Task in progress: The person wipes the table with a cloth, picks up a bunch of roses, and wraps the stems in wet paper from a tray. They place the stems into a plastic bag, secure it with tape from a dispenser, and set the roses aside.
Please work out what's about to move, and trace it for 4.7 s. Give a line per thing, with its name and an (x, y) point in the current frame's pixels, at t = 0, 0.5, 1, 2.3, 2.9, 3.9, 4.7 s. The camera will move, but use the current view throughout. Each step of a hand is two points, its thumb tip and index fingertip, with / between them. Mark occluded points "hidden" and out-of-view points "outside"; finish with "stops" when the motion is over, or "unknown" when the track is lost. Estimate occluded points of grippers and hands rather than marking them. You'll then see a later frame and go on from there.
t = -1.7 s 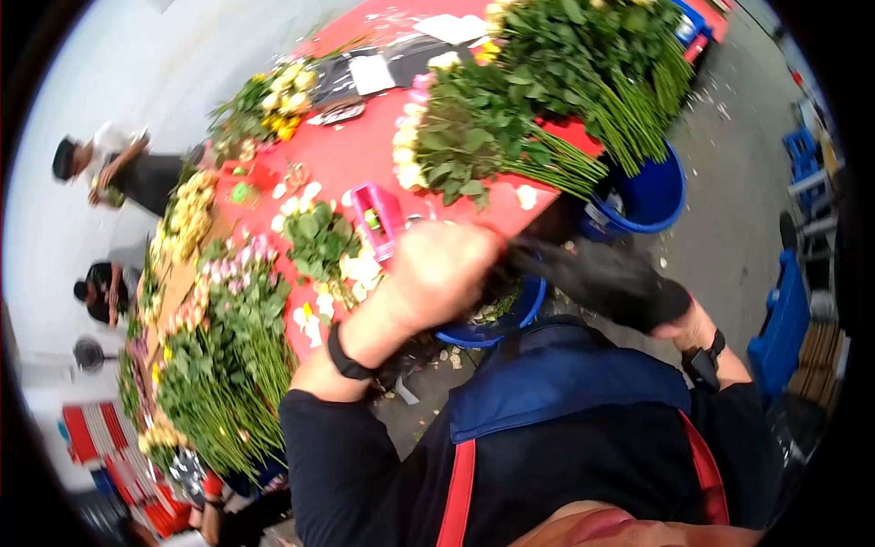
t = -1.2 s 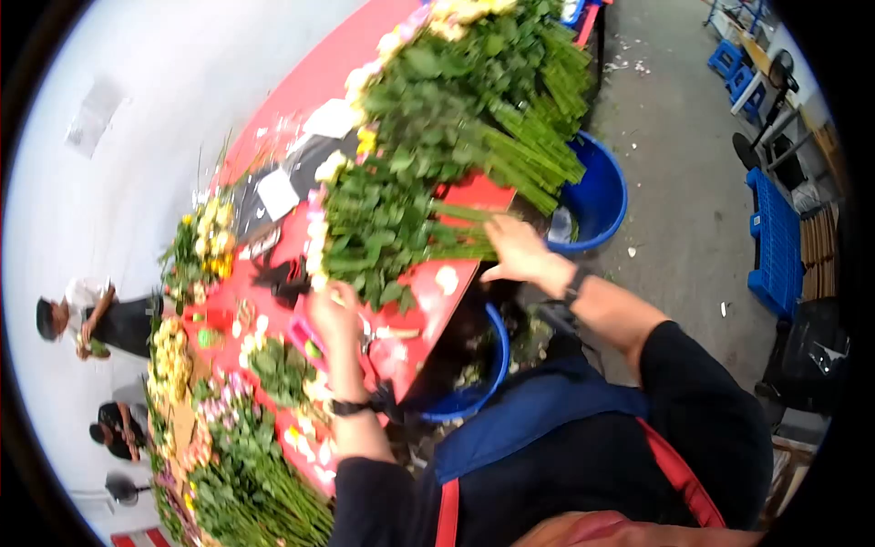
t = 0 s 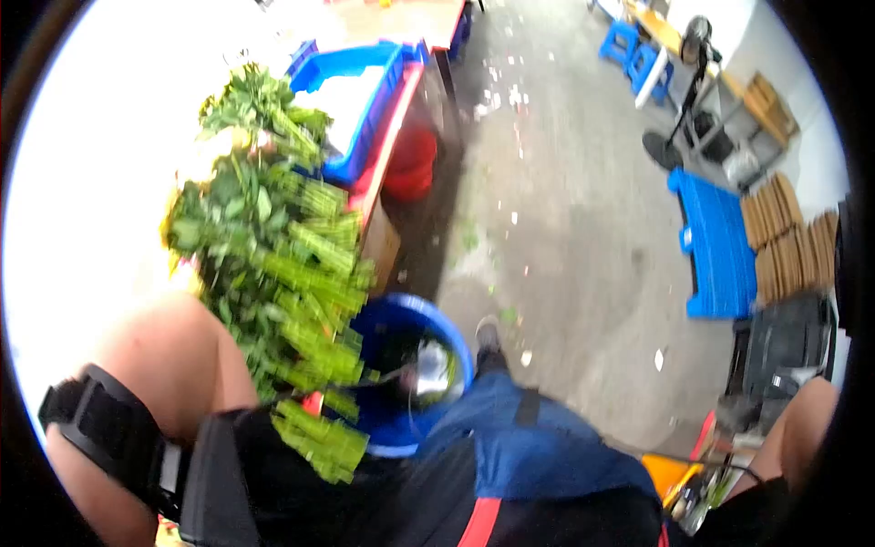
purple cloth: hidden hidden (388, 1) outside outside (421, 11) outside

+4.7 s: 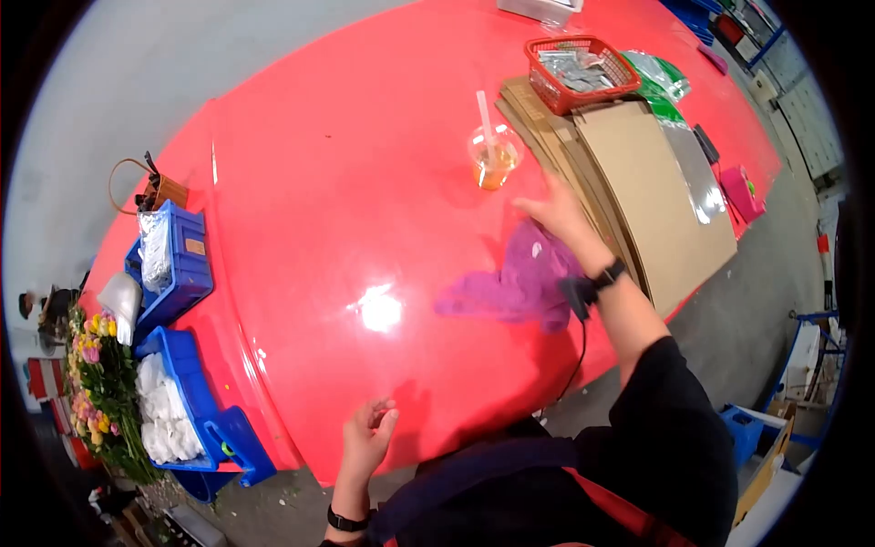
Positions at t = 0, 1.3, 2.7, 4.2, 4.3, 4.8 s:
purple cloth: (520, 280) (548, 379) (189, 480) hidden hidden (124, 460)
wad of wet white paper: hidden hidden (148, 439) (163, 379) (167, 379) (144, 398)
left hand: (394, 413)/(386, 399) (391, 476)/(380, 464) (180, 492)/(180, 486) (138, 422)/(141, 410) stops
right hand: (518, 200)/(535, 164) (572, 398)/(572, 371) (214, 482)/(216, 474) (153, 369)/(171, 360) (156, 372)/(175, 361) (149, 405)/(145, 384)

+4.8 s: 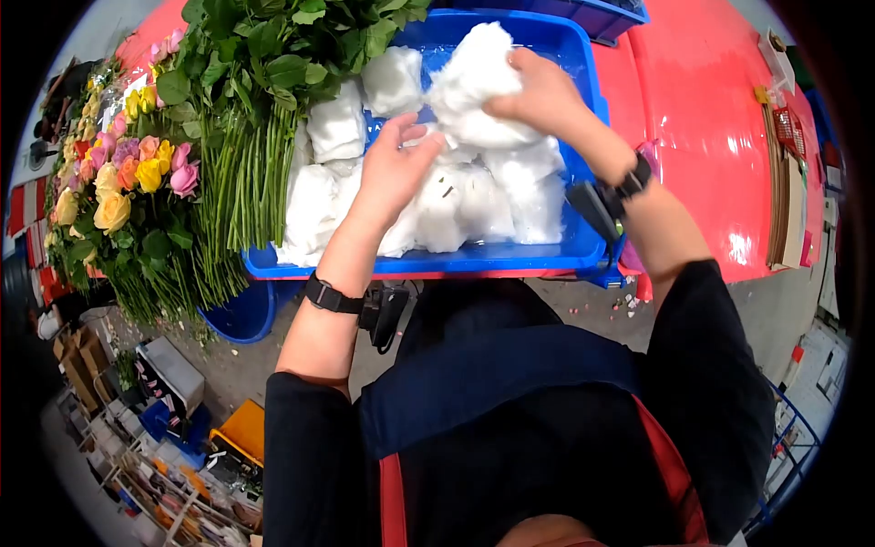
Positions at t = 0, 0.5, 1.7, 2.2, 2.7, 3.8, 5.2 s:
wad of wet white paper: (479, 89) (513, 165) (488, 184) (498, 191) (481, 195) stops
folded stack of wet white paper: (336, 123) (336, 123) (336, 123) (336, 123) (336, 123) (336, 126) (400, 113)
left hand: (436, 135)/(420, 117) (487, 214)/(489, 192) (442, 239)/(443, 215) (458, 239)/(464, 231) (244, 143)/(219, 127) (257, 142)/(202, 101) (344, 235)/(315, 206)
right hand: (498, 107)/(506, 66) (532, 226)/(530, 209) (525, 183)/(514, 153) (548, 231)/(530, 200) (519, 124)/(518, 116) (334, 108)/(333, 91) (419, 87)/(416, 87)

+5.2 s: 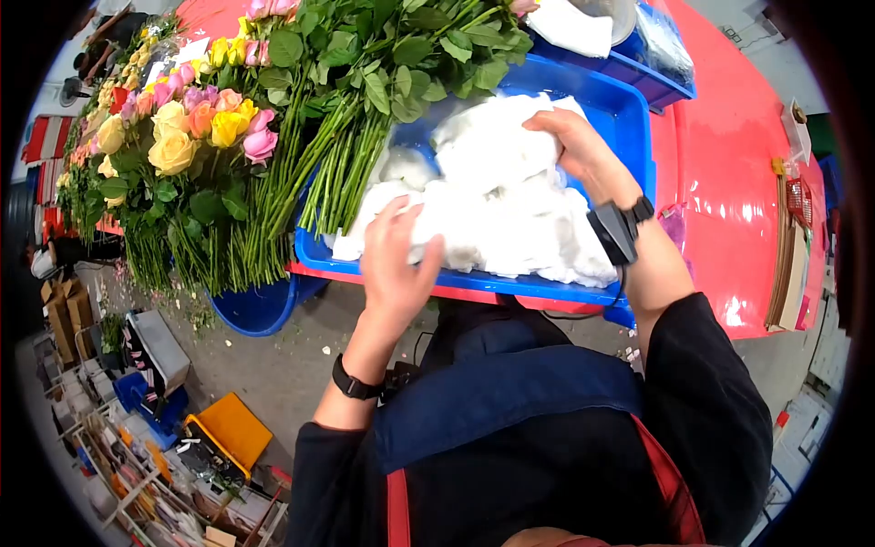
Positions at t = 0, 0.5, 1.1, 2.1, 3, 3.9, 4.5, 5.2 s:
bunch of roses: hidden hidden (306, 101) (291, 123) (237, 380) (481, 379) (457, 322) (449, 374)
wet white paper sheet: hidden hidden hidden hidden hidden (582, 225) (594, 225) (500, 283)
folded stack of wet white paper: (495, 141) (487, 130) (469, 144) stops
left hand: (439, 240)/(421, 206) (505, 271)/(509, 238) (457, 194)/(451, 165) (328, 160)/(310, 137) (468, 423)/(454, 412) (530, 310)/(517, 309) (509, 264)/(497, 256) (510, 321)/(501, 311)
right hand: (526, 123)/(517, 122) (507, 159)/(517, 138) (561, 62)/(559, 53) (549, 208)/(550, 189) (476, 369)/(491, 350) (603, 206)/(591, 210) (635, 219)/(610, 208) (502, 305)/(499, 257)

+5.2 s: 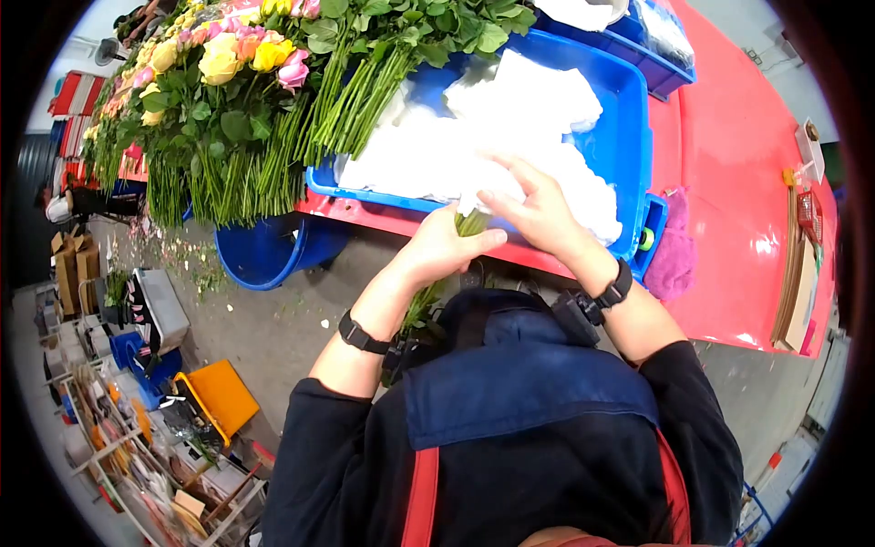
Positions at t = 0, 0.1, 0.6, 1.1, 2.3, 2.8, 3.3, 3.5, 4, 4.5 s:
bunch of roses: (431, 287) (434, 287) (400, 287) (368, 304) (444, 250) (396, 248) (423, 257) (413, 265) (346, 289) (393, 285)
wet white paper sheet: (485, 185) (483, 182) (432, 177) (478, 190) (477, 147) (429, 139) (491, 166) (477, 161) (463, 178) (428, 154)
clear plastic bag: hidden hidden hidden hidden hidden (540, 140) (503, 174) (489, 173) (468, 180) (427, 182)
left hand: (494, 229)/(488, 225) (476, 211)/(482, 225) (426, 194)/(437, 214) (478, 213)/(469, 216) (464, 160)/(479, 177) (414, 150)/(429, 168) (470, 173)/(482, 188) (459, 173)/(469, 188) (454, 203)/(444, 198) (419, 165)/(411, 151)
right hand: (484, 197)/(484, 155) (483, 188)/(475, 157) (499, 190)/(503, 185) (540, 146)/(539, 125) (490, 139)/(469, 138) (538, 139)/(543, 131) (491, 171)/(491, 168) (506, 171)/(498, 169) (482, 159)/(480, 158) (440, 245)/(444, 244)

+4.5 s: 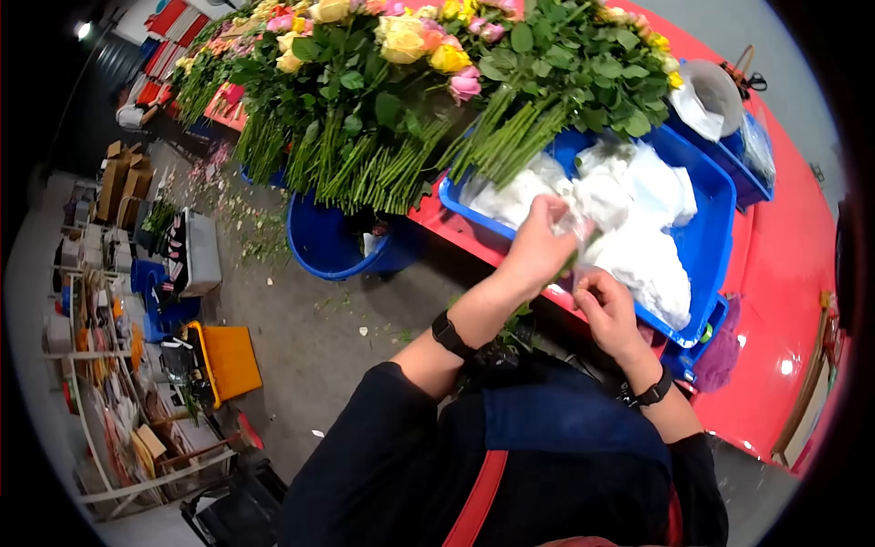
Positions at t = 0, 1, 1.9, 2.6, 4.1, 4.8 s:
bunch of roses: (517, 317) (644, 414) (582, 396) (554, 370) (556, 369) (556, 363)
wet white paper sheet: (585, 212) (717, 346) (680, 404) (658, 401) stops
clear plastic bag: (580, 235) (706, 353) (674, 404) (652, 401) stops
left hand: (578, 219)/(568, 203) (692, 386)/(688, 372) (650, 415)/(644, 403) (624, 407)/(617, 395) stops
right hand: (576, 294)/(579, 293) (690, 383)/(688, 374) (705, 367)/(703, 365) (710, 336)/(714, 340) (696, 361)/(698, 367) (702, 363)/(706, 361)

